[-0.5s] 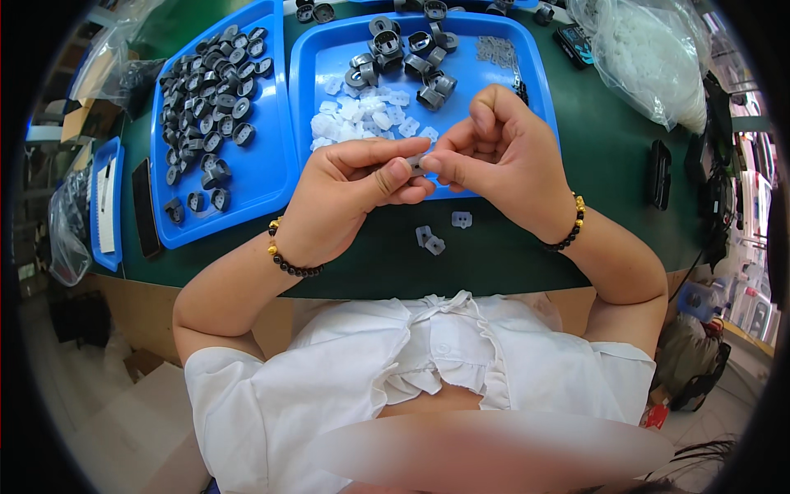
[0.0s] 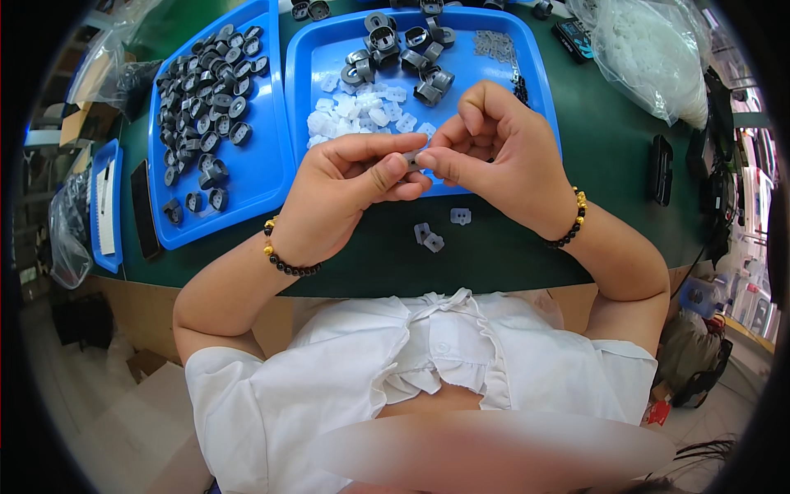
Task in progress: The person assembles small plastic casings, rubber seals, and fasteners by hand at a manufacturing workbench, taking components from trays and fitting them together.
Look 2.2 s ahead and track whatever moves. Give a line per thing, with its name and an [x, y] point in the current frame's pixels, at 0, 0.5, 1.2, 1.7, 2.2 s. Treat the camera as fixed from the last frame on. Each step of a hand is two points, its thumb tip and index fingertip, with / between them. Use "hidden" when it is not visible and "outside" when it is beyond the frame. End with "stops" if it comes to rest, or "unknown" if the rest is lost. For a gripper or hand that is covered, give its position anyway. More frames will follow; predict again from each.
translucent white plastic insert with black pins: [413, 161] [421, 180] [430, 205] stops
translucent white plastic insert: [426, 130] [426, 130] [418, 155] stops
left hand: [396, 156]/[415, 139] [421, 232]/[443, 221] [411, 163]/[411, 136] [403, 166]/[422, 144] [408, 170]/[426, 146]
right hand: [431, 160]/[461, 131] [479, 84]/[482, 75] [437, 148]/[433, 146] [521, 86]/[519, 82] [514, 98]/[514, 95]

